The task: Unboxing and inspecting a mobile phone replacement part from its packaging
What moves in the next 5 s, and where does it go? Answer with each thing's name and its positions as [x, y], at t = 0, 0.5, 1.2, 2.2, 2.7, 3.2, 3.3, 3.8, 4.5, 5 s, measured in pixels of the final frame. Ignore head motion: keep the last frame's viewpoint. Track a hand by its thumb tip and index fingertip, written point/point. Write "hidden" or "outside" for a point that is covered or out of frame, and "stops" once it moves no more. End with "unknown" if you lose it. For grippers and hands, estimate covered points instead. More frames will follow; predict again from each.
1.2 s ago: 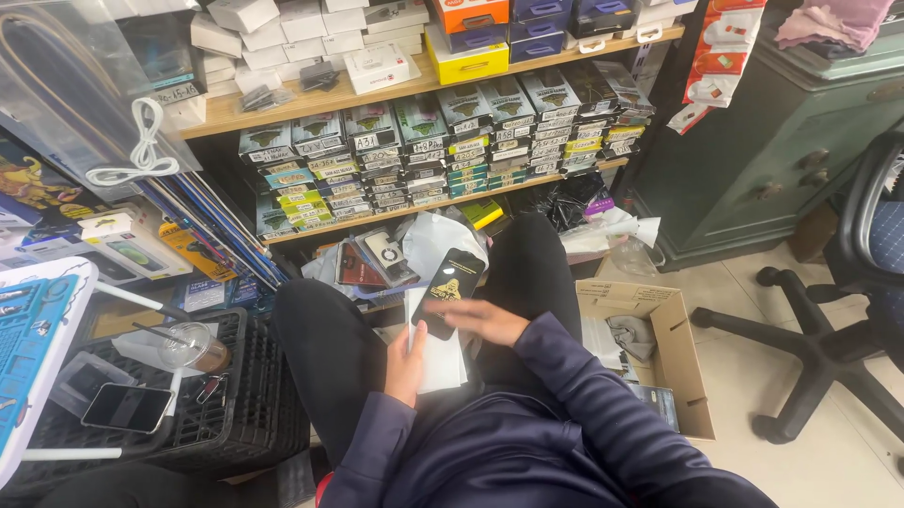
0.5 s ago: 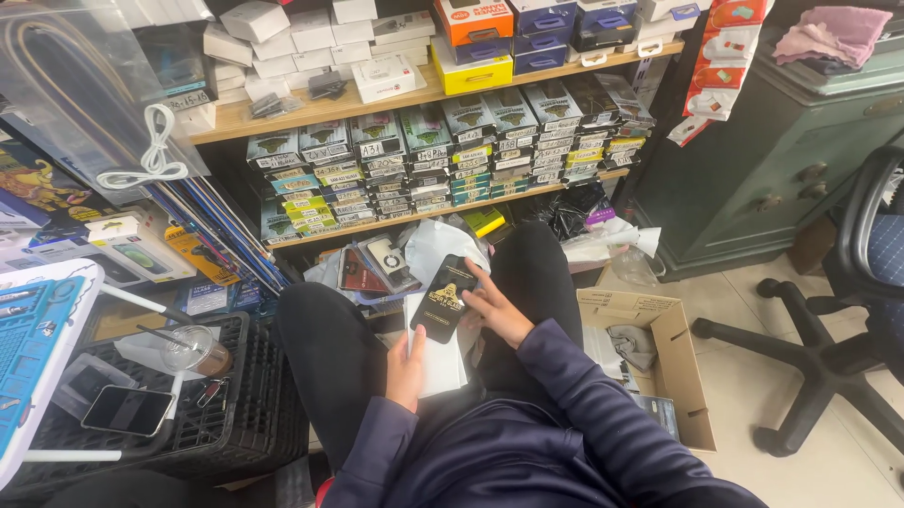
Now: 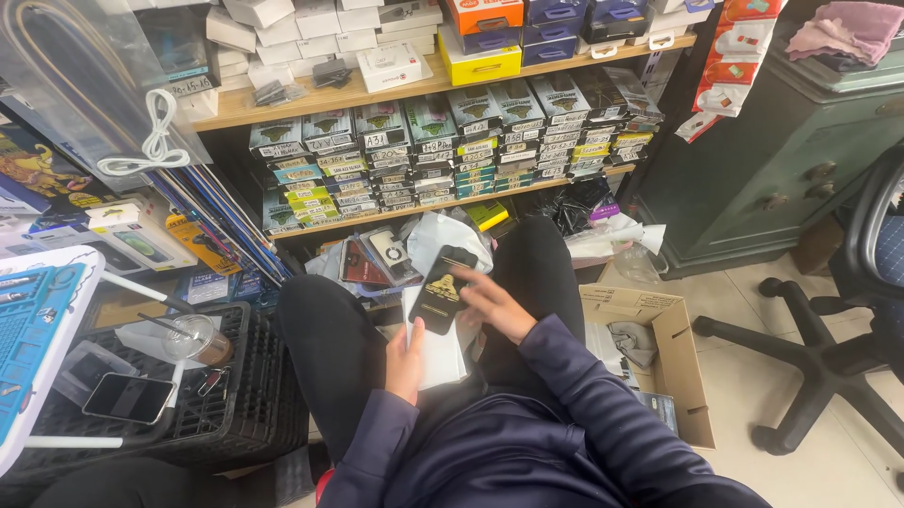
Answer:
right hand: [462, 293]/[456, 274] [451, 306]/[439, 291] [464, 290]/[464, 260] [466, 285]/[468, 253] [462, 292]/[458, 264] [457, 300]/[450, 280] [466, 287]/[469, 257] [447, 327]/[434, 332] [450, 319]/[433, 308] [446, 328]/[428, 314]

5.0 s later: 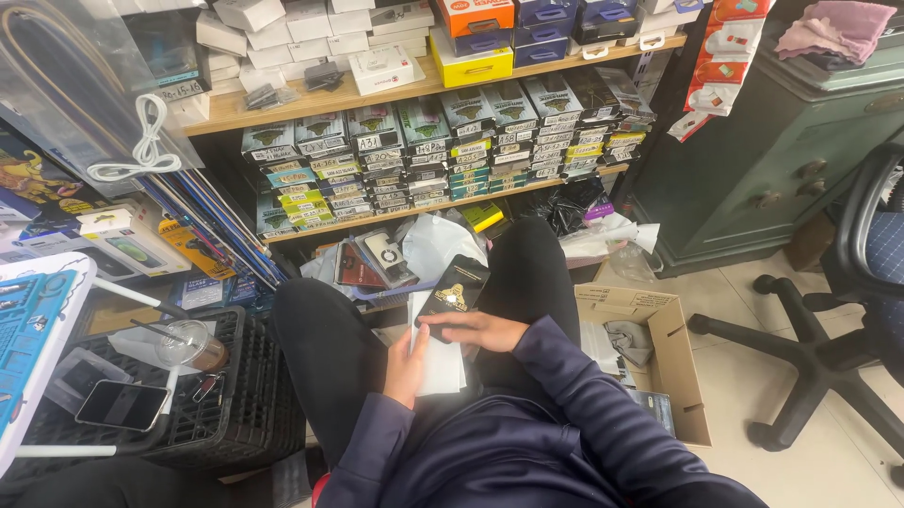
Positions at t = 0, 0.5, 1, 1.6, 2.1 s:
right hand: [442, 330]/[424, 317] [440, 333]/[423, 316] [441, 319]/[428, 299] [444, 335]/[426, 323] [456, 297]/[452, 291]

